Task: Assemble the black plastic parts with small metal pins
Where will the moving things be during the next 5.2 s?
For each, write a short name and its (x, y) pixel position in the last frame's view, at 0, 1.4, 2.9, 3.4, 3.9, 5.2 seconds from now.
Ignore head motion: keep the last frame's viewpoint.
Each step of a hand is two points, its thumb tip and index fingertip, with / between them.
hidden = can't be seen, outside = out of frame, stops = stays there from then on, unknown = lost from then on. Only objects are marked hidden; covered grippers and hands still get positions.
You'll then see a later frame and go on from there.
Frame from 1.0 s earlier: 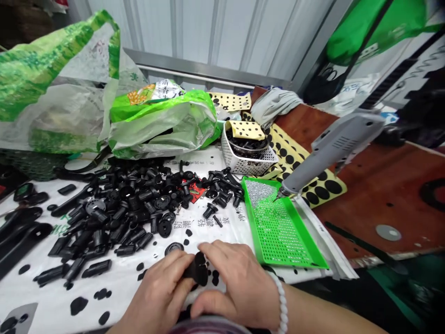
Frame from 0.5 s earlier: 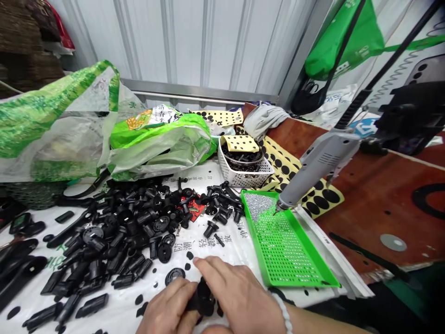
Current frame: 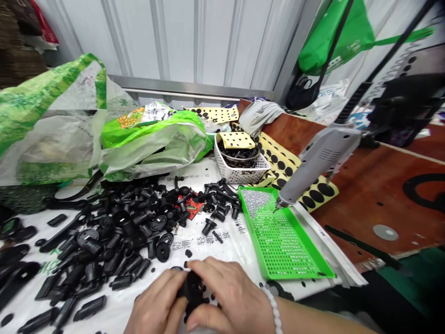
black plastic disc: (193, 289) (165, 247) (175, 265) (177, 273) (180, 279) (187, 309)
small metal pin: hidden hidden (177, 263) (182, 271) (184, 278) hidden
left hand: (172, 285)/(182, 269) (151, 284)/(149, 257) (173, 265)/(178, 251) (178, 275)/(179, 255) (182, 289)/(178, 260) (178, 318)/(198, 295)
right hand: outside/(188, 270) (161, 259)/(162, 248) (184, 261)/(187, 257) (190, 271)/(190, 267) (202, 280)/(186, 282) unknown

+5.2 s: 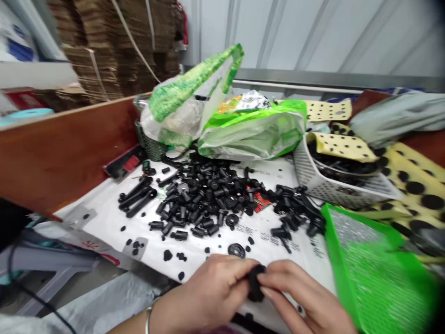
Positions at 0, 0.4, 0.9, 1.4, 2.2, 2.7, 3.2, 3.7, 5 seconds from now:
black plastic disc: (256, 283) (255, 275) (258, 281) (260, 280) (269, 272) (233, 294) (249, 281) (265, 283) (250, 291)
black plastic sleeve: (181, 236) (181, 236) (181, 236) (181, 236) (181, 234) (215, 266) (228, 267) (234, 269) (237, 284)
small metal pin: hidden hidden hidden hidden hidden (220, 286) (235, 276) (253, 269) hidden
left hand: (246, 284)/(267, 279) (244, 270)/(262, 271) (244, 272)/(259, 282) (249, 269)/(258, 283) (175, 237)/(175, 228) (205, 271)/(207, 260) (229, 272)/(233, 262) (231, 273)/(243, 256) (235, 258)/(247, 241)

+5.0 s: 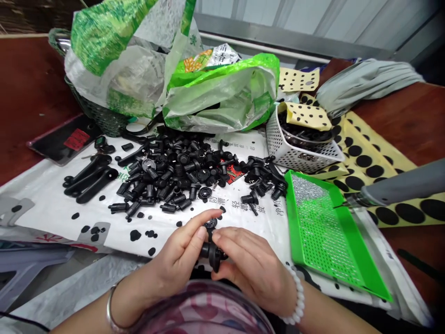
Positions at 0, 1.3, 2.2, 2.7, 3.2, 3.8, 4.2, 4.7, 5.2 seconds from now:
black plastic disc: (214, 255) (218, 244) (223, 243) (223, 243) (223, 247) (228, 231) (230, 237) (235, 232) (237, 236)
black plastic sleeve: (204, 250) hidden (222, 236) (220, 239) (222, 235) (224, 231) (227, 233) (231, 232) (231, 234)
small metal pin: hidden hidden (231, 241) hidden hidden (236, 230) (238, 230) (241, 231) (243, 234)
right hand: (213, 271)/(210, 239) (211, 268)/(210, 224) (234, 222)/(220, 272) (218, 259)/(213, 224) (219, 268)/(211, 226) (223, 249)/(219, 213) (227, 255)/(228, 215) (231, 242)/(222, 222) (236, 250)/(223, 219)

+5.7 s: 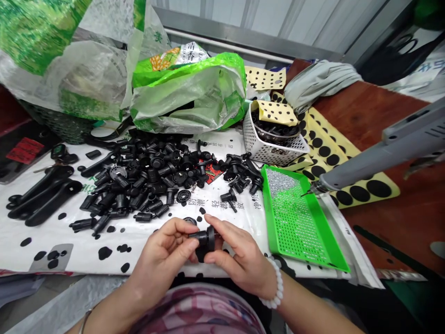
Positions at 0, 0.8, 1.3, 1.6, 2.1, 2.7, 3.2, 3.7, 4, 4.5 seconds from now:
black plastic disc: (210, 239) (214, 243) (214, 238) (219, 241) (215, 242) (221, 243) (214, 227) (213, 231) (214, 237) (198, 226)
black plastic sleeve: (199, 238) (203, 246) (205, 241) (206, 238) (208, 241) (212, 245) (209, 241) (202, 238) (205, 235) (212, 230)
small metal pin: (220, 238) (221, 244) hidden hidden hidden (229, 251) (218, 237) (208, 224) hidden hidden
left hand: (194, 239)/(196, 233) (197, 251)/(200, 244) (197, 249)/(209, 244) (203, 240)/(204, 235) (200, 253)/(211, 248) (208, 243)/(209, 235) (198, 240)/(198, 221) (197, 240)/(207, 231) (197, 239)/(215, 223) (189, 230)/(195, 213)
right hand: (208, 259)/(204, 217) (213, 252)/(206, 232) (213, 229)/(210, 255) (221, 233)/(217, 240) (213, 239)/(215, 261) (214, 253)/(208, 250) (215, 245)/(208, 231) (217, 246)/(213, 236) (218, 247)/(213, 235) (215, 239)/(207, 227)

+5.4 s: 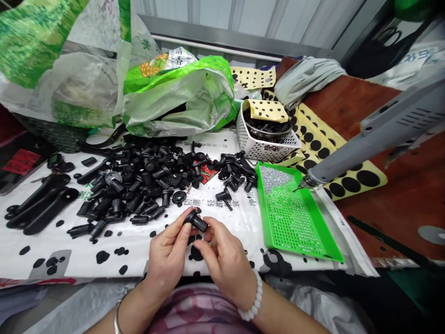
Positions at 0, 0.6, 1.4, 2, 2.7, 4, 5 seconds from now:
black plastic disc: (191, 216) (191, 217) (199, 217) (202, 230) (201, 222) (228, 210) (244, 202)
black plastic sleeve: (200, 224) (203, 227) (217, 211) (217, 211) (217, 211) (217, 211) (207, 226)
black plastic flanged stem: (194, 219) (197, 222) (206, 225) hidden hidden (193, 221) (196, 220)
left hand: (190, 224)/(191, 209) (189, 223)/(189, 207) (194, 226)/(198, 208) (196, 238)/(196, 212) (196, 229)/(200, 212) (193, 225)/(199, 209) (194, 217)/(192, 211)
right hand: (201, 236)/(198, 223) (200, 227)/(198, 240) (207, 234)/(202, 223) (212, 237)/(205, 244) (204, 234)/(200, 244) (221, 215)/(221, 203) (203, 235)/(199, 222)

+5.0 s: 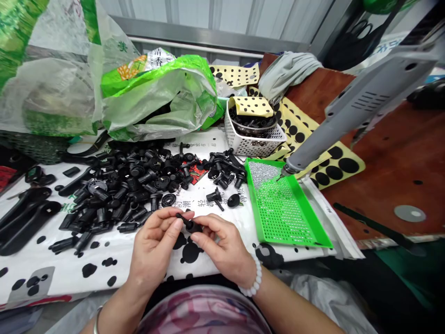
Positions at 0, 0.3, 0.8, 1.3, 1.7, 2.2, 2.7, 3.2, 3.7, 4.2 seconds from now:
black plastic disc: (234, 199) (234, 199) (234, 199) (234, 199) (234, 199) (234, 199) (234, 199) (233, 200) (219, 208) (200, 249)
black plastic sleeve: (197, 227) (199, 224) (205, 227) (198, 234) (201, 238) (203, 242) (209, 235) (192, 228) (190, 233) (195, 253)
black plastic flanged stem: (185, 222) (174, 228) (185, 230) hidden hidden hidden (202, 233) hidden hidden hidden
left hand: (182, 220)/(180, 213) (184, 227)/(190, 220) (188, 231)/(191, 227) (187, 230)/(183, 250) (187, 233)/(185, 254) (190, 236)/(186, 257) (199, 235)/(193, 251) (201, 233)/(198, 223) (192, 238)/(195, 225) (201, 262)/(207, 243)
right hand: (193, 237)/(189, 224) (200, 233)/(195, 222) (209, 231)/(201, 219) (209, 237)/(197, 225) (209, 242)/(198, 230) (207, 245)/(198, 238) (210, 243)/(207, 232) (229, 206)/(228, 202) (227, 203)/(222, 202) (216, 245)/(203, 242)

